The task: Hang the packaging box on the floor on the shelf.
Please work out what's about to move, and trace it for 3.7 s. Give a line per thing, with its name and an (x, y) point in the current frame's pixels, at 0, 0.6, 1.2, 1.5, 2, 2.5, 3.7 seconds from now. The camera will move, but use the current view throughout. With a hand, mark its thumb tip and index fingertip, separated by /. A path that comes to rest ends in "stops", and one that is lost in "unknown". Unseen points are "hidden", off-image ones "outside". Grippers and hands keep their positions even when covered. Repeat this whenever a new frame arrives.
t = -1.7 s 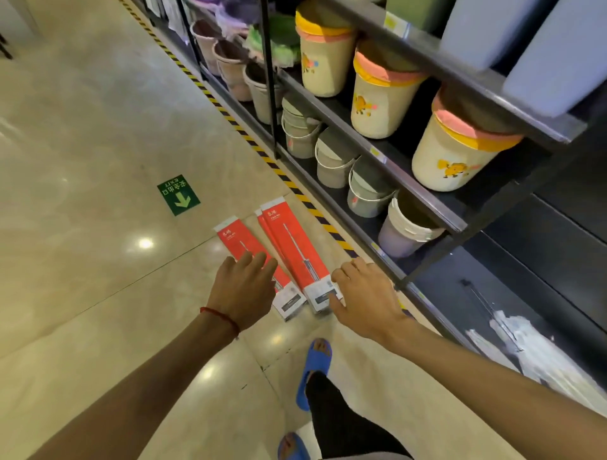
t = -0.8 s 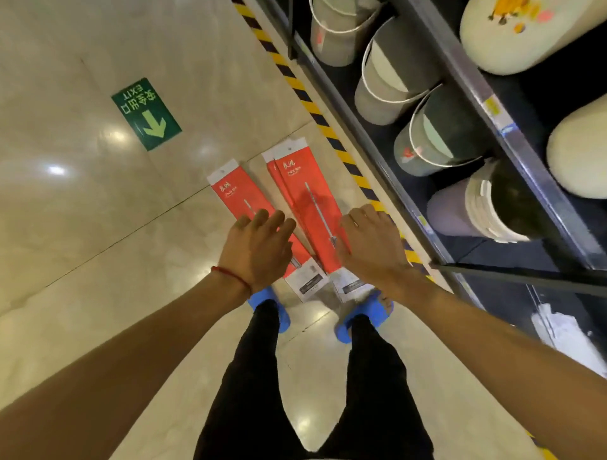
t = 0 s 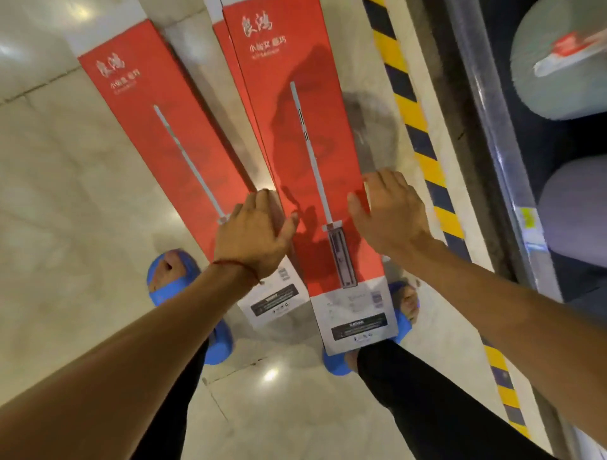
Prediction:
red mop packaging box: (311, 156) (305, 186) (224, 240) (18, 437) hidden hidden hidden
left hand: (297, 213)/(272, 205) (291, 197)/(290, 211) unknown
right hand: (357, 192)/(369, 190) (343, 197)/(340, 185) unknown

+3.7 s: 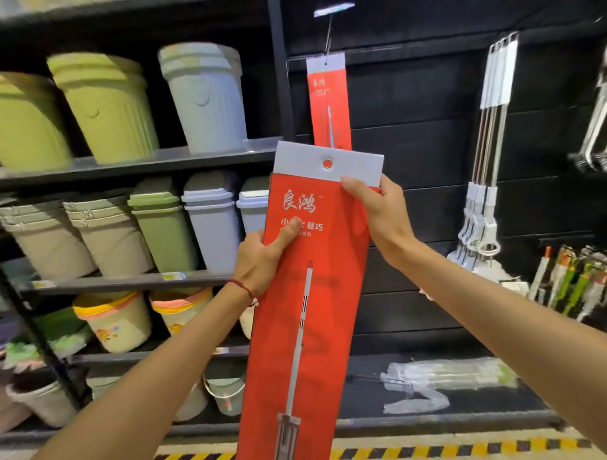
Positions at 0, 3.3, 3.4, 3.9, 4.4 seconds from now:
red mop packaging box: (303, 318) (333, 132) (333, 132) (335, 137) (342, 144)
left hand: (300, 218)/(300, 232) (325, 87)/(321, 102) (325, 86)/(324, 101) (329, 109)/(323, 115) (331, 187)/(321, 187)
right hand: (345, 179)/(343, 176) (337, 96)/(346, 87) (336, 97)/(345, 88) (338, 112)/(345, 103) (359, 180)/(367, 186)

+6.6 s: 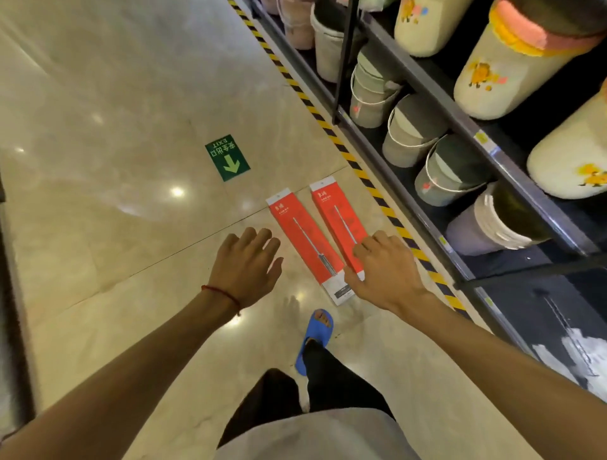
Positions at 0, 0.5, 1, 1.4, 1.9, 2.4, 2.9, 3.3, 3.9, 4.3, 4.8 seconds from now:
red mop packaging box: (309, 243) (309, 243) (309, 243) (309, 243) (306, 234) (310, 216) (335, 189) (381, 235) outside outside hidden
left hand: (275, 264)/(264, 250) (282, 210)/(284, 200) (287, 228)/(286, 223) (302, 244)/(292, 243) (314, 246)/(303, 248) (308, 238)/(301, 234) (320, 167)/(321, 177) (384, 193)/(392, 206) outside outside unknown
right hand: (349, 267)/(364, 262) (321, 201)/(332, 202) (313, 223)/(320, 222) (318, 238)/(323, 235) (315, 238)/(316, 241) (320, 226)/(320, 230) (334, 218)/(339, 219) (370, 278)/(383, 274) outside outside unknown

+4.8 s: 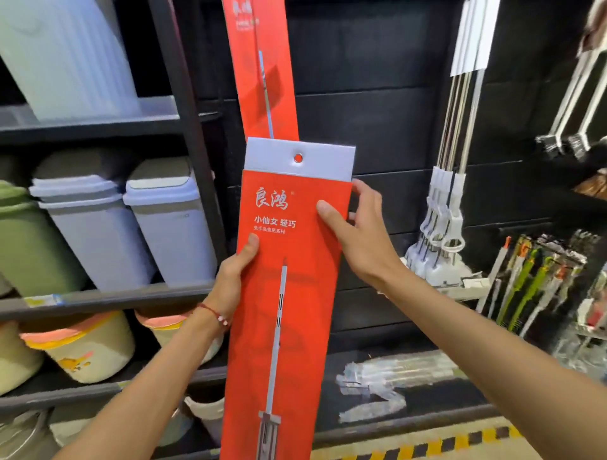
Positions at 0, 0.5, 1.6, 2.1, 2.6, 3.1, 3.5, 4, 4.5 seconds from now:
red mop packaging box: (279, 318) (327, 179) (256, 84) (251, 77) (262, 83) (267, 87) (269, 91) (279, 106) (298, 117)
left hand: (259, 236)/(281, 247) (291, 100)/(296, 124) unknown
right hand: (320, 199)/(345, 179) (343, 59)/(344, 52) outside outside outside (271, 23)/(288, 23) (266, 69)/(278, 61) (291, 140)/(300, 140) (334, 240)/(338, 231)

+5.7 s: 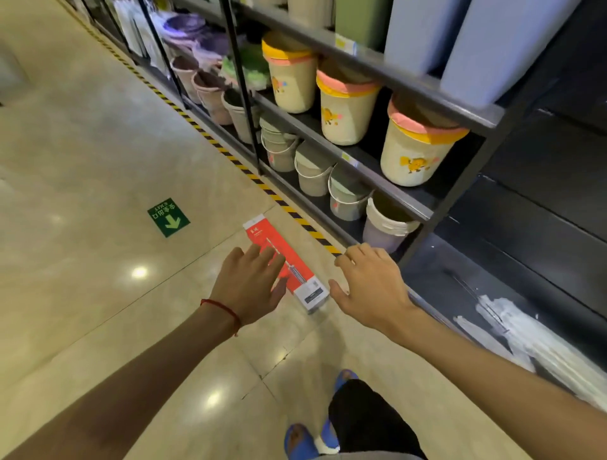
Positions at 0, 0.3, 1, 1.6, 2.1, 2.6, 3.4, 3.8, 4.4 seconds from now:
red mop packaging box: (286, 263) (286, 263) (286, 263) (286, 263) (279, 256) (280, 253) (276, 192) (275, 175) (272, 206)
left hand: (279, 281)/(268, 268) (250, 247)/(241, 232) (249, 196)/(243, 200) (269, 241)/(265, 241) (281, 255)/(274, 264) (283, 252)/(274, 261) (265, 182)/(269, 195) (259, 134)/(266, 146) (250, 136)/(268, 148)
right hand: (326, 280)/(336, 265) (298, 231)/(308, 224) (275, 185)/(285, 189) (291, 233)/(296, 233) (286, 249)/(290, 255) (286, 244)/(293, 252) (290, 183)/(289, 193) (293, 176)/(290, 179) (295, 212)/(298, 206)

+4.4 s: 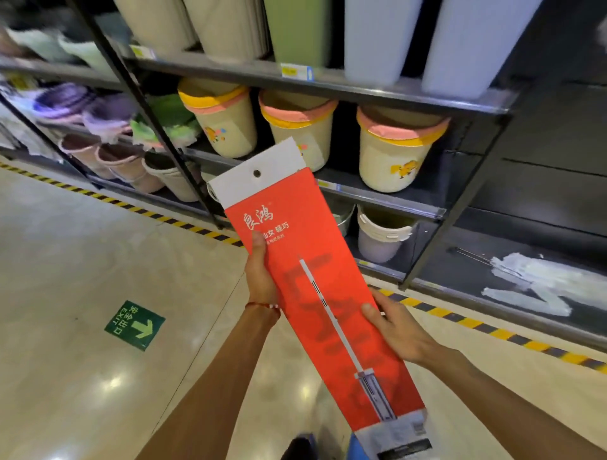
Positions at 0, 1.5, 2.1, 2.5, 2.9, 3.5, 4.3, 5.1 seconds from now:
red mop packaging box: (324, 304) hidden hidden outside outside outside outside outside

